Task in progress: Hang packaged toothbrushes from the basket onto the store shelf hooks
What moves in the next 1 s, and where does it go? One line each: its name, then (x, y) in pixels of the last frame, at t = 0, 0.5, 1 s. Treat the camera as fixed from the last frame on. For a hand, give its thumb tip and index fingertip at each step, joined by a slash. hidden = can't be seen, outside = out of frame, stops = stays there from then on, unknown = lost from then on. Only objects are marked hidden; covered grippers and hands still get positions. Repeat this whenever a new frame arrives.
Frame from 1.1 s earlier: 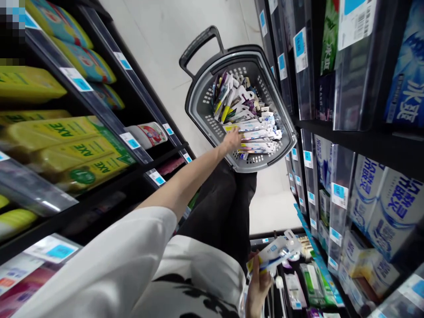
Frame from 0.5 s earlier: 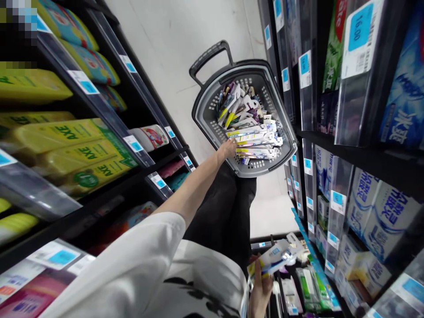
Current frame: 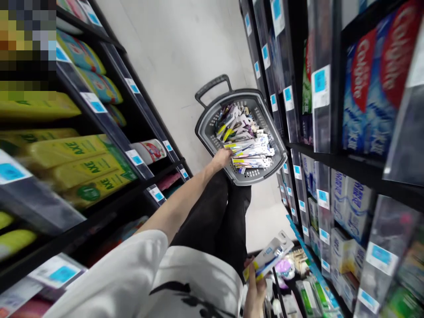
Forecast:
white and yellow toothbrush pack: (268, 257) outside hidden
white and yellow toothbrush pack: (239, 147) (248, 242) hidden
left hand: (230, 157)/(233, 157) (208, 297)/(217, 258) unknown
right hand: (251, 264)/(247, 262) outside unknown

